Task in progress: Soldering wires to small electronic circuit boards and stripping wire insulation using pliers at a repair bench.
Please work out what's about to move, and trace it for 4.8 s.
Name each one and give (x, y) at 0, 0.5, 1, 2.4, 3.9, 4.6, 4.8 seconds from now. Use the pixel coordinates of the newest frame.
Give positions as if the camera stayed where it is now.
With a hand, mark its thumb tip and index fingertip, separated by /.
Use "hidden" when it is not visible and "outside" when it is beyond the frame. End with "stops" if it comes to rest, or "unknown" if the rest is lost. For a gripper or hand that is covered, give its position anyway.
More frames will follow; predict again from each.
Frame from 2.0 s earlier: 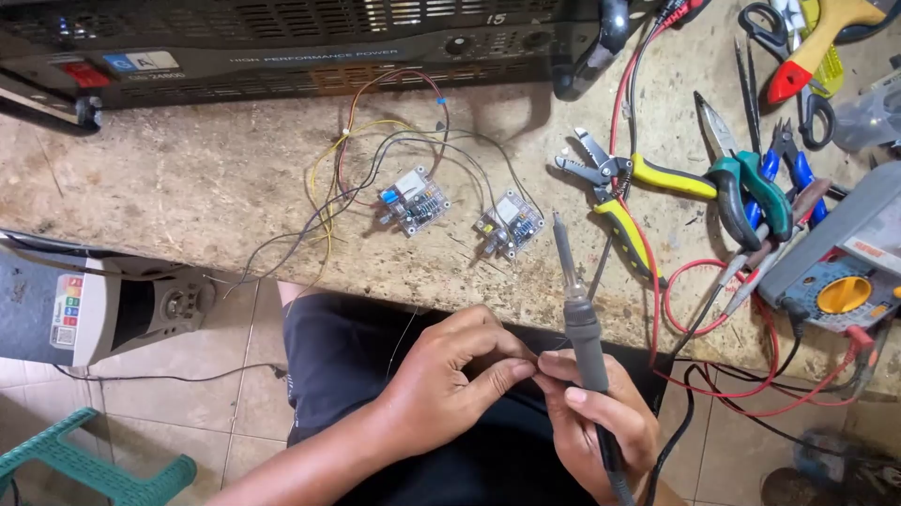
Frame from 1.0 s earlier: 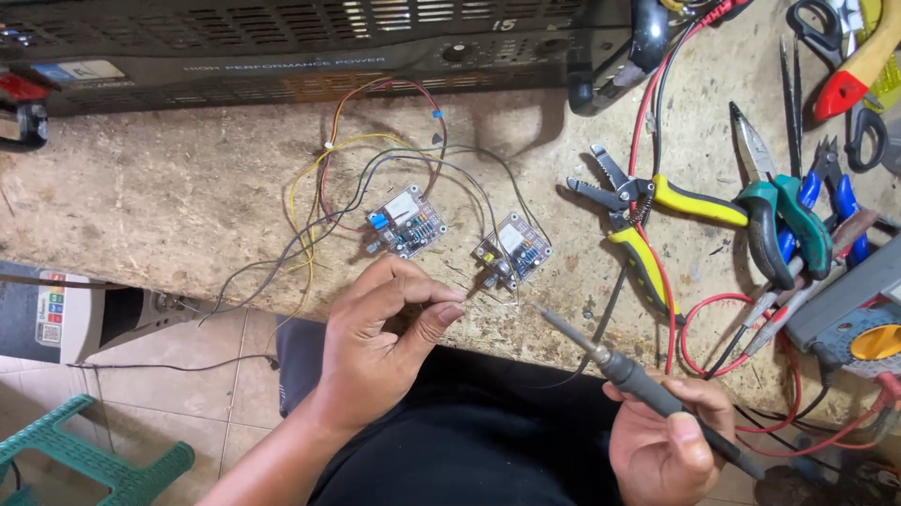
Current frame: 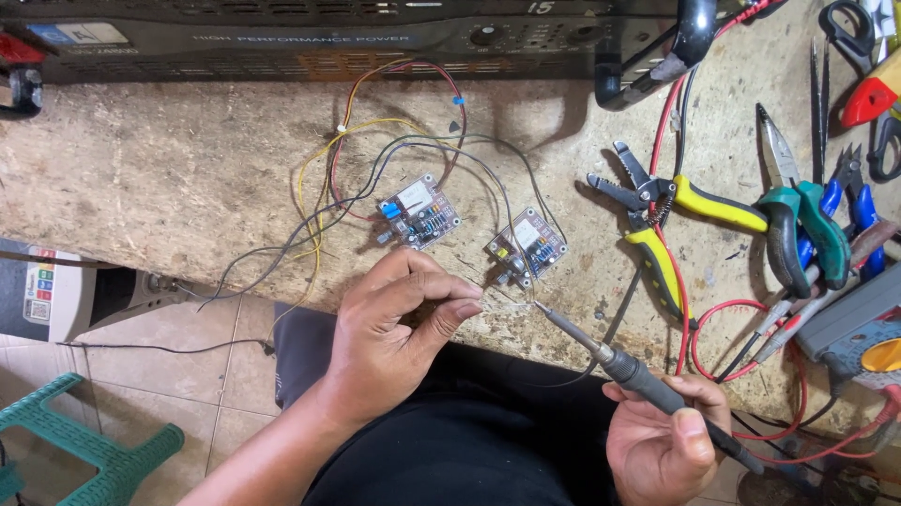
grey soldering iron: (636, 377) (636, 376) (636, 375) (634, 376) (835, 385) outside outside
thin silver solder wire: (501, 302) (503, 304) (503, 303) (504, 298) (284, 317) hidden hidden
left hand: (476, 304)/(475, 291) (478, 303)/(479, 294) (480, 302)/(477, 295) (479, 304)/(480, 291) (442, 279)/(444, 283) (450, 257)/(413, 279) (509, 313)/(458, 333)
right hand: (687, 419)/(672, 384) (687, 417)/(675, 381) (686, 417)/(673, 383) (689, 417)/(674, 382) outside outside outside

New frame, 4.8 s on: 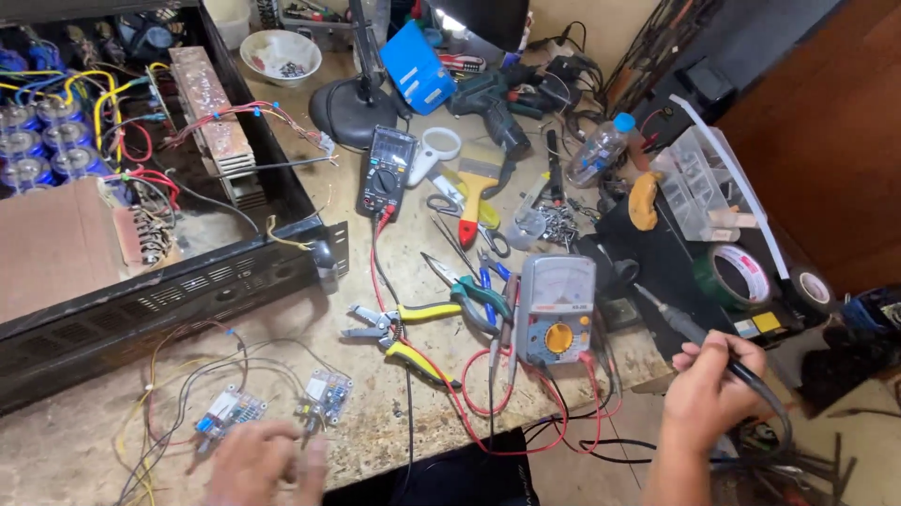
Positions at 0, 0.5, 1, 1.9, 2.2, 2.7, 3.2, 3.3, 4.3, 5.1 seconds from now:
grey soldering iron: (690, 330) (642, 284) (642, 284) hidden hidden hidden hidden hidden hidden hidden
small circuit board with yellow component: (325, 394) (325, 394) (325, 394) (325, 394) (325, 394) (329, 395) (336, 397) (336, 397) (343, 407) (367, 411)
grey analog multimeter with orange dial: (558, 309) (558, 309) (553, 305) (527, 265) (492, 300) stops
yellow-handled wire stripper: (391, 329) (390, 327) (396, 297) (394, 272) stops
thin yellow wire: (118, 448) (118, 448) (118, 448) (118, 448) (118, 448) (117, 445) (122, 430) (124, 431) (294, 423) (248, 452)
left hand: (326, 451)/(297, 492) (422, 385)/(431, 383) (424, 341)/(418, 354) (259, 427)/(277, 383) (238, 462)/(257, 431) (299, 427)/(312, 418) (293, 400)/(293, 390) (287, 394)/(290, 386) (299, 394)/(292, 396) (229, 450)/(227, 452)
right hand: (719, 341)/(716, 339) (616, 305)/(640, 298) (585, 258)/(557, 268) (558, 247)/(566, 235) (392, 410)/(401, 393) (320, 439)/(323, 435) (335, 424)/(357, 364) (333, 424)/(354, 370) (344, 428)/(360, 391) (357, 420)/(369, 388)

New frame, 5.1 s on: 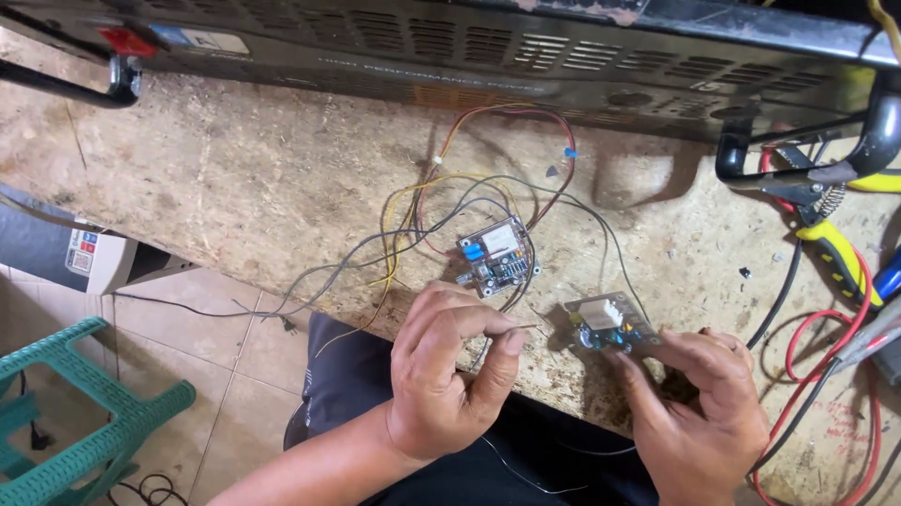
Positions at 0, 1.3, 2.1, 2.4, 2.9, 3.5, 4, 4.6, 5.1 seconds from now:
small circuit board with yellow component: (605, 323) (604, 325) (617, 319) (623, 321) (619, 321) (617, 319) (616, 321) (632, 338) (626, 346)
blue flush cutters: (888, 274) (888, 274) (888, 274) (888, 274) (888, 274) (888, 274) hidden hidden outside
thin yellow wire: (514, 327) (591, 342) (605, 337) (616, 341) (603, 342) (603, 346) hidden hidden (552, 389)
left hand: (515, 333)/(506, 326) (580, 348)/(573, 340) (621, 330)/(605, 344) (627, 324)/(616, 339) (626, 314)/(617, 330) (628, 318)/(617, 332) (607, 329)/(596, 327) (613, 349)/(611, 337) (600, 361)/(580, 376)
right hand: (615, 351)/(669, 339) (611, 347)/(660, 333) (615, 354)/(658, 330) (617, 353)/(656, 329) (612, 355)/(655, 331) (613, 353)/(653, 334) (840, 312)/(860, 269) (861, 255)/outside outside

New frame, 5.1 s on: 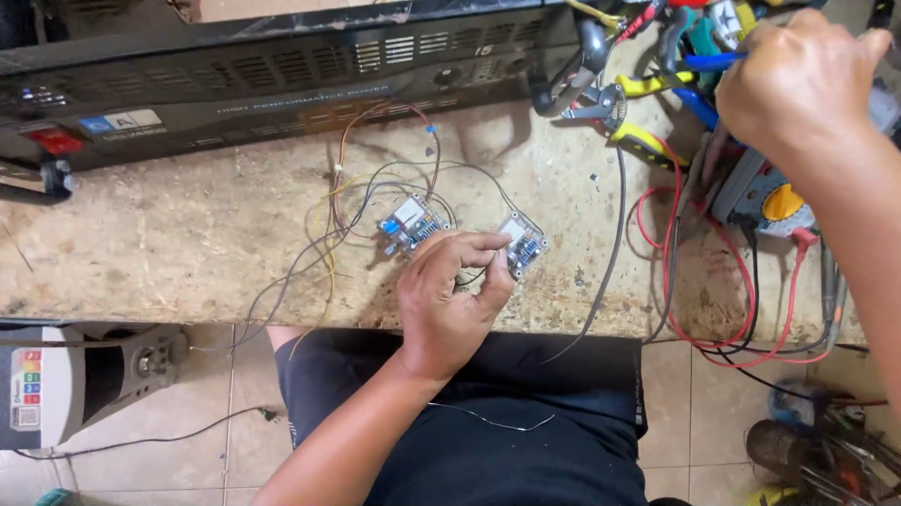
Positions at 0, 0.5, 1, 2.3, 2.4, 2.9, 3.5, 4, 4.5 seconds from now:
blue flush cutters: (704, 82) (774, 111) (595, 296) (613, 280) (618, 249) (614, 222) stops
thin yellow wire: (469, 281) (477, 281) (501, 289) (522, 291) (522, 287) (549, 287) (495, 263) (491, 259) (487, 264)
left hand: (500, 255)/(489, 269) (514, 259)/(498, 269) (536, 267)/(518, 277) (559, 266)/(548, 273) (560, 267)/(550, 271) (546, 289)/(539, 284) (510, 239)/(505, 243) (507, 236)/(505, 243) (503, 239)/(502, 246)
right hand: (761, 68)/(760, 75) (817, 184)/(822, 104) (616, 329)/(584, 334) (617, 302)/(612, 313) (608, 280)/(629, 269) (568, 284)/(564, 282) (512, 266)/(531, 238) (514, 276)/(542, 244) (519, 274)/(540, 250)

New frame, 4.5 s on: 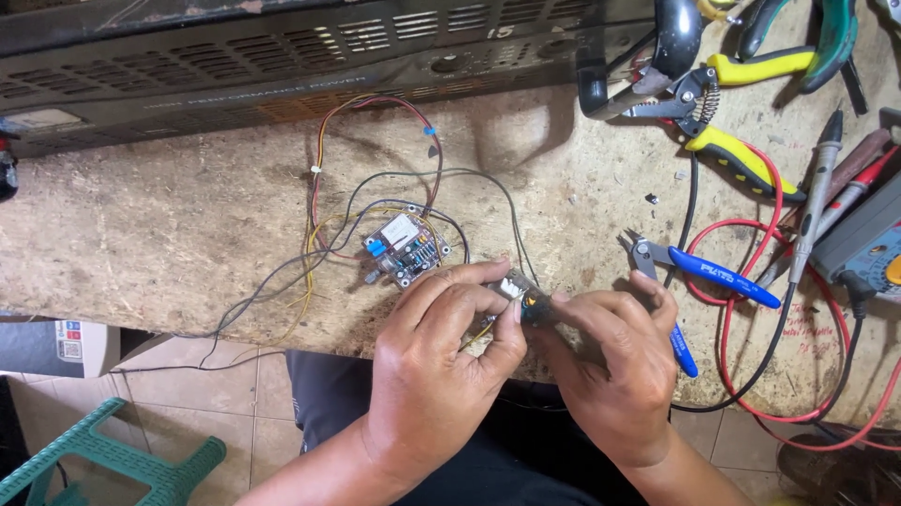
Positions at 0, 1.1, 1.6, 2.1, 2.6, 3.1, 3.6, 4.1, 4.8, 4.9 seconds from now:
small circuit board with yellow component: (522, 294) (524, 295) (533, 306) (534, 309) (534, 309) (537, 315) (536, 312) (540, 305) (548, 304) (548, 304)
left hand: (506, 299)/(501, 314) (516, 305)/(513, 299) (513, 320)/(518, 312) (519, 324)/(520, 308) (513, 328)/(515, 307) (519, 324)/(519, 311) (521, 321)/(520, 311) (526, 315)/(527, 305) (532, 314)/(537, 300) (534, 312)/(537, 298)
right hand: (531, 319)/(559, 303) (535, 321)/(558, 313) (541, 335)/(557, 331) (554, 342)/(556, 344) (549, 337)/(557, 338) (548, 339)/(559, 337) (547, 342)/(558, 335) (551, 335)/(565, 330) (553, 327)/(575, 325) (552, 328)/(574, 325)

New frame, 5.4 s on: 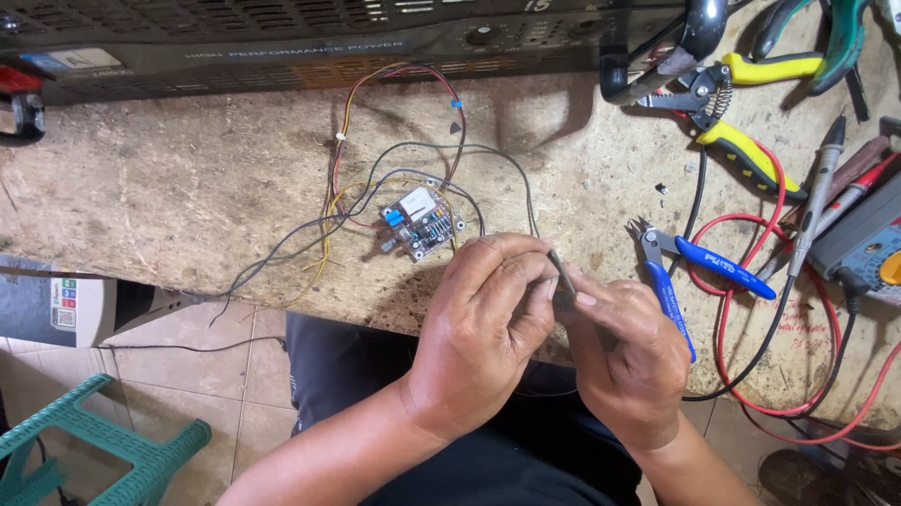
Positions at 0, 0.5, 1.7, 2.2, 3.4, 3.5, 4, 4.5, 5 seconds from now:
thin yellow wire: hidden hidden (513, 312) (515, 304) (517, 302) (517, 301) (520, 302) (507, 304) (483, 237)
left hand: (548, 280)/(552, 270) (543, 285)/(548, 276) (553, 286)/(558, 266) (549, 281)/(552, 274) (551, 282)/(553, 279) (551, 282)/(553, 279) (552, 279)/(553, 277) (548, 279)/(552, 276) (450, 284)/(451, 268)
right hand: (563, 305)/(586, 302) (568, 306)/(585, 304) (567, 308)/(589, 292) (566, 306)/(588, 296) (564, 306)/(586, 295) (564, 306)/(586, 296) (566, 305)/(587, 298) (577, 312)/(604, 281) (578, 307)/(620, 262)

